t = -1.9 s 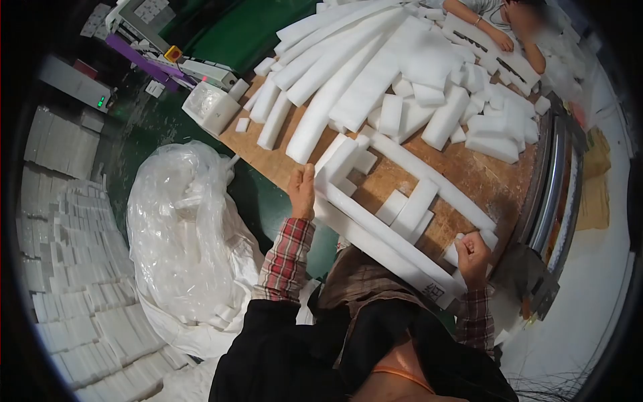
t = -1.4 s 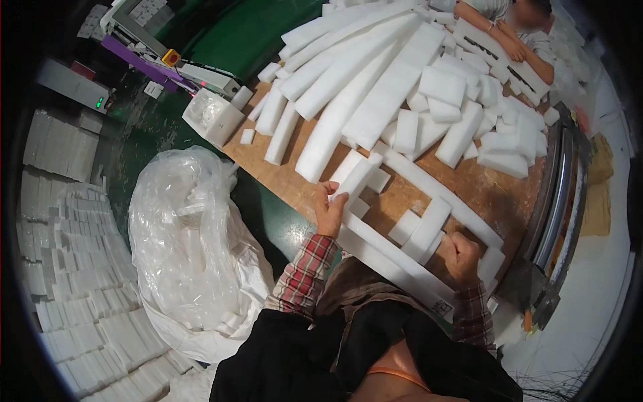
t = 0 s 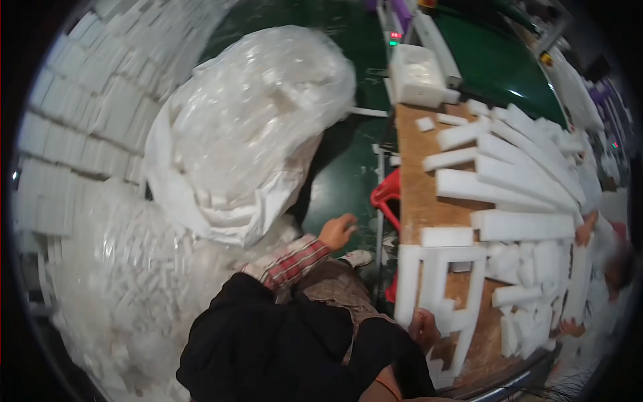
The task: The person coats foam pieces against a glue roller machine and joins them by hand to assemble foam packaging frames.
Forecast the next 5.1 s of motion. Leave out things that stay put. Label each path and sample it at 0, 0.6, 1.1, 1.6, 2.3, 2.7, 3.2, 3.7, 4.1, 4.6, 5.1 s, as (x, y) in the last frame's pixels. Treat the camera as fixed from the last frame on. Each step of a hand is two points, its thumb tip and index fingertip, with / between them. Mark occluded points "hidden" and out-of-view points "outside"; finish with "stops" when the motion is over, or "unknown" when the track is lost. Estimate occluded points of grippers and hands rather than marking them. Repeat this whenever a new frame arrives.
long white foam strip: hidden hidden (199, 208) (211, 203) (516, 345) (510, 351) (500, 392) (503, 381) (502, 374) (495, 382) outside
left hand: (350, 231)/(353, 222) (252, 245)/(254, 252) (216, 204)/(217, 210) (213, 223)/(225, 223) (394, 337)/(424, 320) (469, 297)/(497, 281) (513, 327)/(537, 326) (513, 321)/(531, 318) (510, 315)/(527, 311) (505, 330)/(521, 327) (487, 394)/(499, 395)
right hand: (416, 320)/(414, 315) (314, 261)/(308, 257) (288, 212)/(289, 212) (296, 224)/(295, 221) (447, 360)/(464, 346) outside outside outside outside outside outside

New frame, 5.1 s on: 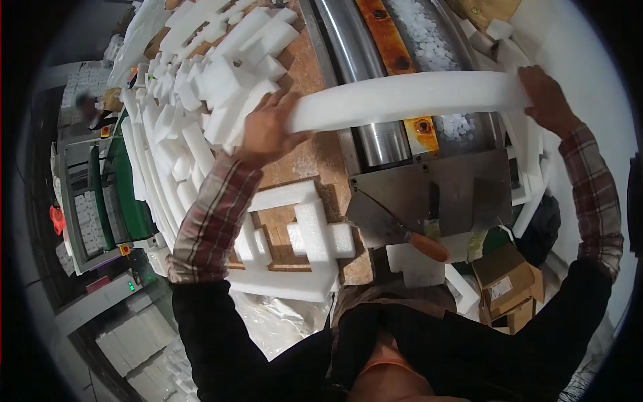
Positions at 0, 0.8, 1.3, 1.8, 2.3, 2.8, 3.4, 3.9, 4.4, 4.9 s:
long white foam strip: (412, 96) (513, 108) (505, 107) (352, 115) (183, 227) (172, 253) (215, 238) (233, 228) (241, 225) (240, 225)
left hand: (303, 133)/(298, 98) (425, 110)/(427, 74) (421, 110)/(419, 76) (264, 157)/(253, 126) (163, 258)/(145, 245) (158, 274)/(139, 256) (171, 241)/(172, 233) (175, 235)/(179, 224) (178, 236)/(183, 226) (181, 235)/(185, 225)
right hand: (533, 101)/(518, 69) (590, 149)/(586, 117) (584, 146)/(578, 117) (491, 99)/(477, 75) (253, 193)/(223, 181) (259, 240)/(228, 207) (301, 240)/(317, 216) (294, 246)/(310, 221) (289, 238)/(303, 213) (297, 235)/(309, 211)

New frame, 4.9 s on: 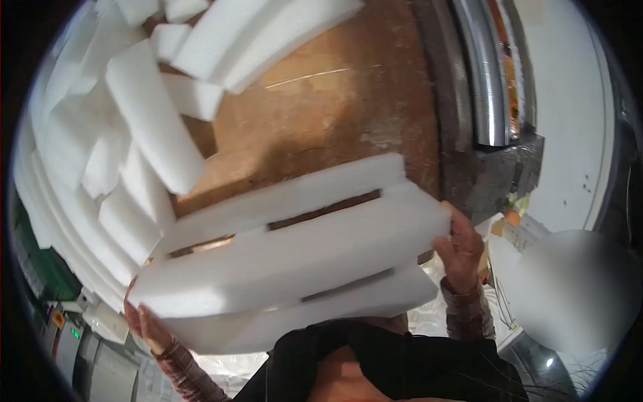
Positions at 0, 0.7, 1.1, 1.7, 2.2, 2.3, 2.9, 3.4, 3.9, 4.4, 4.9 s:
long white foam strip: (296, 259) (220, 279) (209, 283) (213, 277) (217, 277) (239, 278) (285, 265) (238, 304) (249, 282) (247, 278) (270, 227)
left hand: (143, 307)/(135, 280) (145, 309)/(135, 285) (148, 308)/(133, 286) (152, 307)/(138, 285) (150, 298)/(136, 275) (154, 298)/(145, 274) (140, 299)/(150, 283) (146, 308)/(154, 290) (145, 298)/(146, 278) (134, 301)/(143, 278) (137, 281)/(146, 262)
right hand: (437, 245)/(446, 208) (382, 263)/(386, 229) (395, 257)/(396, 226) (404, 247)/(404, 215) (393, 243)/(387, 218) (399, 248)/(386, 227) (439, 236)/(433, 226) (376, 284)/(367, 279) (293, 267)/(299, 261) (397, 218)/(404, 215) (476, 252)/(487, 242)

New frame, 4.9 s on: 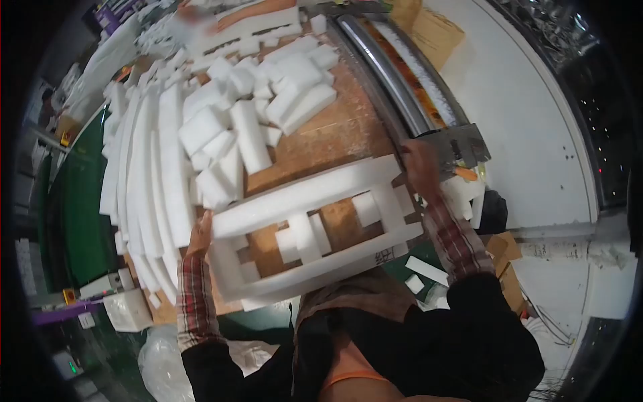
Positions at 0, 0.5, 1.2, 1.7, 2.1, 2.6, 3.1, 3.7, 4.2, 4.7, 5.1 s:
long white foam strip: (301, 196) (305, 193) (301, 195) (298, 196) (290, 198) (287, 199) (289, 205) (274, 205) (283, 198) stops
left hand: (208, 214)/(214, 217) (203, 211)/(212, 215) (208, 210)/(210, 218) (203, 210)/(207, 218) (213, 213)/(219, 229) (204, 259)/(208, 250) (219, 267)/(212, 260) (219, 267)/(218, 262) (219, 289)/(216, 280) (228, 284)/(221, 285) (227, 287)/(224, 288)
right hand: (404, 158)/(403, 146) (455, 190)/(461, 185) (394, 155)/(392, 149) (375, 158)/(379, 161) (278, 197)/(282, 198) (222, 218)/(226, 214) (207, 228)/(212, 225) (200, 230)/(206, 226) (197, 259)/(189, 252) (220, 279)/(217, 278) (217, 280)/(216, 280)

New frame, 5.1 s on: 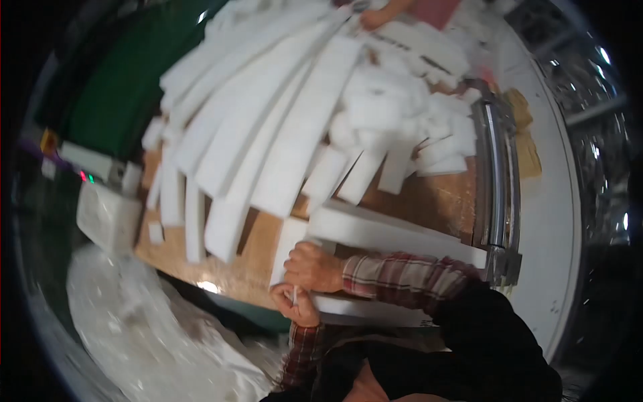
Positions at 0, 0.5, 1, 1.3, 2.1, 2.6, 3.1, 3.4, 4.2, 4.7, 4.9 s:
small white foam block: hidden (475, 124) (455, 99) (429, 99) (535, 211) (538, 221) (535, 222) (536, 226) (510, 279) (503, 268) (500, 266)
left hand: (304, 290)/(297, 288) (299, 292)/(292, 288) (246, 345)/(232, 345) (250, 342)/(256, 354) (510, 208)/(513, 198) (517, 219)/(521, 209) (510, 219)/(515, 211) (509, 223)/(515, 214) (483, 299)/(482, 282) (478, 280)/(466, 273) (477, 277)/(466, 272)
right hand: (295, 277)/(297, 277) (428, 198)/(428, 198) (440, 102)/(443, 97) (410, 105)/(422, 95) (515, 211)/(520, 198) (515, 219)/(519, 211) (510, 221)/(515, 211) (515, 228)/(521, 213) (484, 298)/(487, 283) (475, 285)/(477, 274) (475, 283)/(475, 274)

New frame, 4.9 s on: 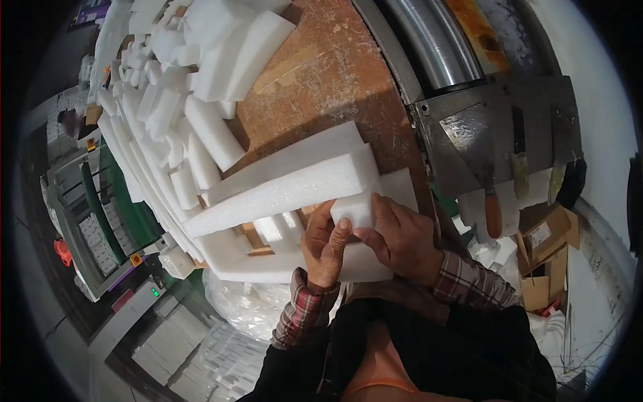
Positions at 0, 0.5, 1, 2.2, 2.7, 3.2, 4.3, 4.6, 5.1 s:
long white foam strip: (276, 195) (276, 195) (276, 195) (276, 195) (276, 195) (276, 195) (256, 185) (258, 193) (263, 181)
small white foam block: (354, 212) (358, 209) (356, 208) (357, 205) hidden hidden (345, 202) (339, 217) (363, 193)
left hand: (350, 222)/(347, 205) (355, 219)/(346, 203) (353, 215)/(348, 203) (211, 288)/(206, 284) (214, 275)/(211, 267) (220, 263)/(215, 259) (189, 218)/(201, 215) (190, 225)/(201, 224) (197, 216)/(208, 217)
right hand: (363, 228)/(377, 199) (370, 220)/(379, 190) (367, 219)/(374, 193) (340, 218)/(372, 212) (216, 240)/(200, 221) (206, 256)/(207, 257) (324, 161)/(353, 145) (330, 179)/(357, 176) (333, 178)/(358, 174)

